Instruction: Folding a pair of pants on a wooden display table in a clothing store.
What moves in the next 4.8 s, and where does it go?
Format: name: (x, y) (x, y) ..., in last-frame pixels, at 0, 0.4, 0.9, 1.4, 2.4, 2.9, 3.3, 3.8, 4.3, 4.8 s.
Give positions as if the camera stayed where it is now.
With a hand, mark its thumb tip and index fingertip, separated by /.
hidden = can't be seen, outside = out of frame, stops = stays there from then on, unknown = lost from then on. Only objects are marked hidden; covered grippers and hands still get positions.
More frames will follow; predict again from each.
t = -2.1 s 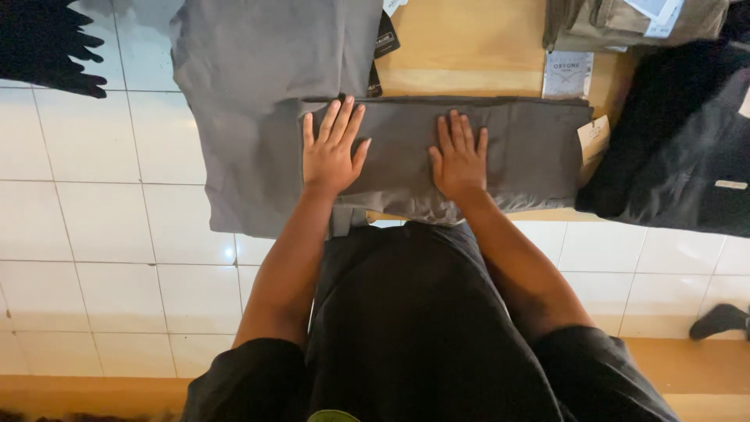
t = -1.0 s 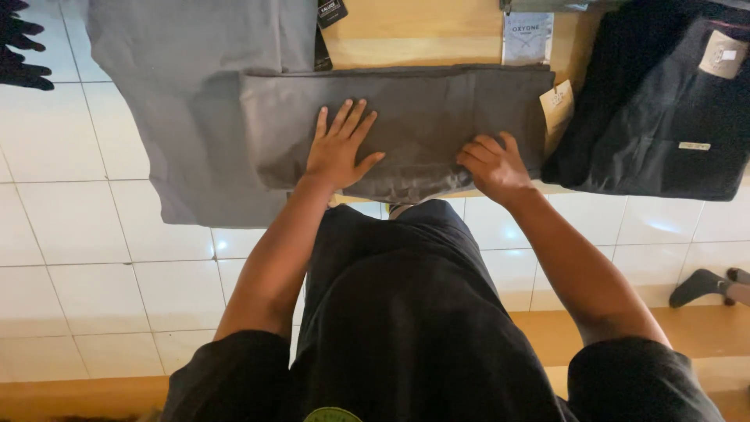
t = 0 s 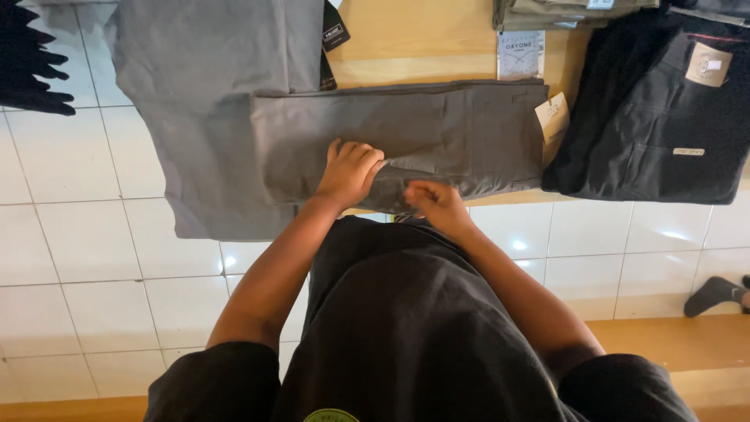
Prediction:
dark gray pants: (401, 145) (395, 141) (397, 142) (395, 146) (393, 148) (385, 154) (404, 156) (396, 154) stops
left hand: (382, 165)/(382, 158) (383, 169)/(387, 162) (395, 176)/(396, 165) (405, 173)/(407, 165) (405, 173)/(408, 165) (395, 184)/(399, 146) (338, 157)/(329, 119) (336, 156)/(335, 127) (363, 167)/(349, 128) (371, 190)/(398, 164)
right hand: (410, 192)/(411, 188) (420, 170)/(418, 176) (432, 155)/(437, 166) (464, 165)/(471, 161) (450, 172)/(467, 154) (412, 160)/(418, 146) (387, 158)/(395, 118) (419, 145)/(436, 110) (427, 159)/(446, 127) (443, 162)/(478, 138)

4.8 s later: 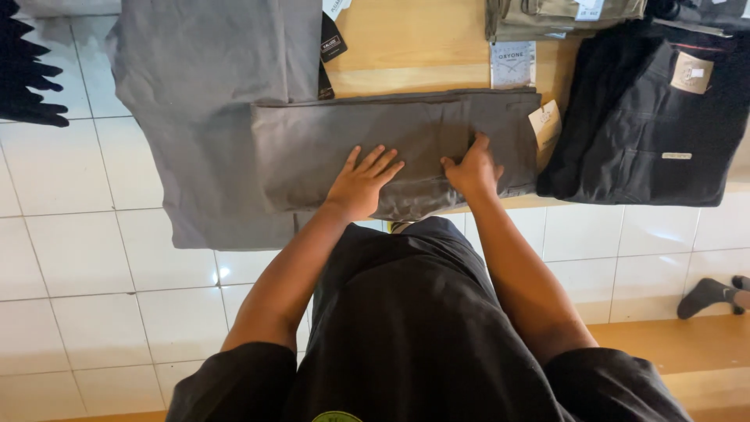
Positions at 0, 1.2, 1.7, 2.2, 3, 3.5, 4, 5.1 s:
dark gray pants: (398, 152) (400, 155) (400, 154) (390, 151) (417, 145) (441, 142) (458, 153) (427, 161)
left hand: (373, 190)/(399, 165) (373, 150)/(370, 143) (399, 148)/(397, 115) (396, 147)/(393, 113) (336, 162)/(310, 121) (494, 157)/(461, 112) (445, 115)/(433, 68) (349, 219)/(364, 207)
right hand: (443, 162)/(477, 138) (376, 147)/(386, 114) (383, 167)/(388, 122) (379, 215)/(393, 176) (371, 164)/(383, 131) (519, 120)/(486, 130) (499, 153)/(507, 150) (442, 276)/(420, 261)

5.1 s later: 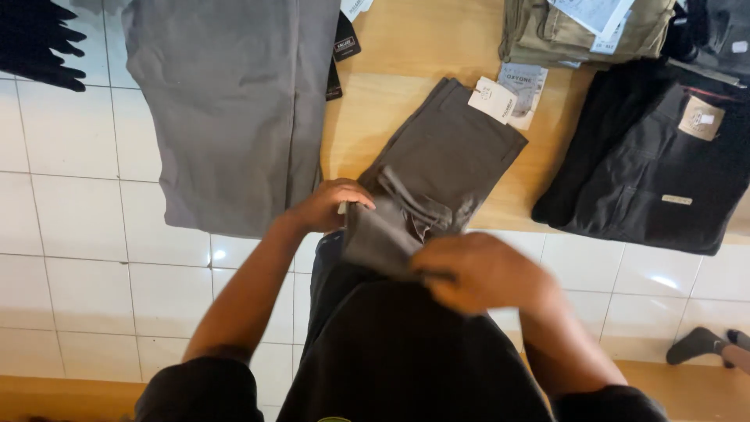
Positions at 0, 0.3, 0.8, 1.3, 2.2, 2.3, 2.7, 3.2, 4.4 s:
dark gray pants: (436, 170) (417, 192) (428, 173) (425, 171) (404, 168) (400, 156) (405, 149) (411, 151) (412, 146)
left hand: (354, 218)/(370, 208) (356, 195)/(367, 187) (365, 184)/(379, 182) (379, 172)/(367, 176) (352, 168)/(350, 185) (354, 161)/(350, 174) (396, 185)/(390, 156) (393, 168)/(389, 142) (399, 184)/(400, 156)
right hand: (436, 285)/(416, 267) (380, 312)/(371, 304) (457, 192)/(461, 178) (460, 120)/(473, 124) (435, 172)/(461, 156) (434, 153)/(462, 137) (392, 193)/(400, 161) (454, 172)/(478, 147) (398, 215)/(401, 183)

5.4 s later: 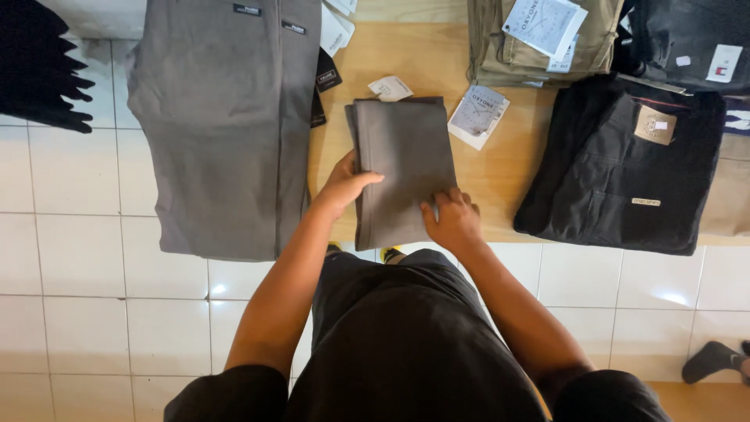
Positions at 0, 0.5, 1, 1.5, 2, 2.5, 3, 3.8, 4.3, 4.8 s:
dark gray pants: (404, 171) (436, 196) (412, 163) (426, 166) (450, 162) (437, 174) (397, 170) (434, 176) stops
left hand: (379, 179)/(368, 154) (399, 224)/(438, 227) (348, 168)/(359, 170) (383, 170)/(371, 160) (404, 167)/(386, 145) (428, 177)/(420, 152) (405, 231)/(413, 208) (396, 190)/(372, 186) (407, 163)/(385, 160) (403, 184)/(385, 169)
right hand: (420, 209)/(436, 198) (473, 185)/(441, 192) (443, 182)/(445, 167) (472, 161)/(467, 171) (492, 159)/(496, 167) (465, 197)/(468, 194) (445, 183)/(460, 172) (459, 223)/(460, 204) (468, 222)/(445, 210) (511, 216)/(471, 197)

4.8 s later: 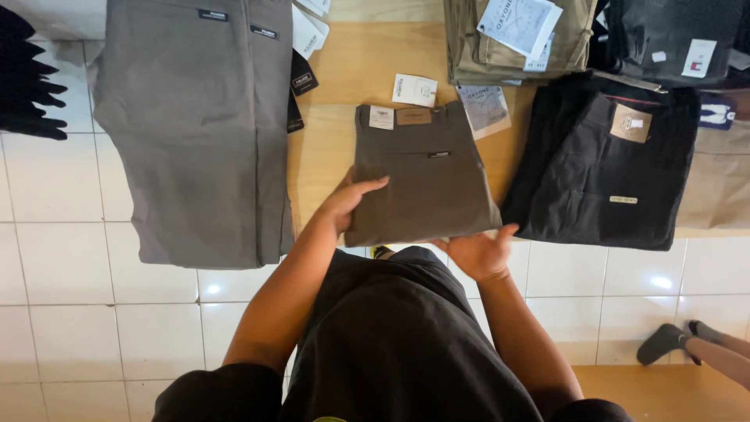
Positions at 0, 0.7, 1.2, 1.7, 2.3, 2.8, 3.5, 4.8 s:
dark gray pants: (422, 176) (381, 140) (384, 156) (376, 147) (393, 124) (391, 23) outside outside
light gray pants: (185, 117) (185, 117) (185, 117) (185, 117) (185, 117) (185, 117) (185, 117) (131, 96)
left hand: (389, 183)/(371, 167) (356, 148)/(344, 113) (410, 133)/(413, 101) (343, 192)/(368, 208) (388, 158)/(365, 120) (347, 23)/(331, 17) (347, 53)/(332, 34) (260, 181)/(251, 184)
right hand: (498, 212)/(458, 195) (432, 183)/(429, 153) (425, 223)/(414, 212) (428, 190)/(384, 201) (451, 148)/(446, 132) (432, 69)/(435, 33) (417, 21)/outside (281, 190)/(280, 185)

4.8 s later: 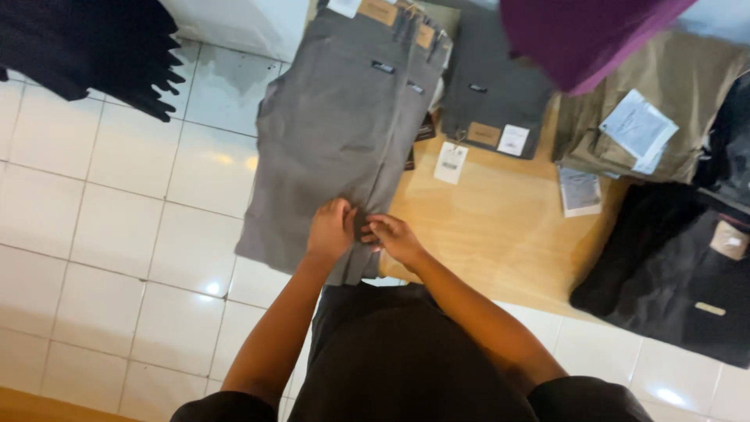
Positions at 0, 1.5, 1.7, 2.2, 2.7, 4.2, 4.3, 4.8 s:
light gray pants: (334, 135) (273, 142) (234, 148) (298, 172) (378, 223) (540, 288) (549, 290) (453, 264)
left hand: (359, 212)/(349, 212) (290, 200)/(283, 189) (283, 172)/(266, 154) (306, 152)/(306, 154) (392, 255)/(411, 240) (366, 264)/(393, 276) (377, 270)/(391, 267) (311, 258)/(307, 265)
right hand: (373, 225)/(369, 218) (393, 120)/(408, 125) (387, 142)/(391, 139) (396, 221)/(396, 201) (407, 247)/(416, 229) (520, 284)/(518, 269) (513, 283)/(512, 268) (515, 280)/(519, 267)

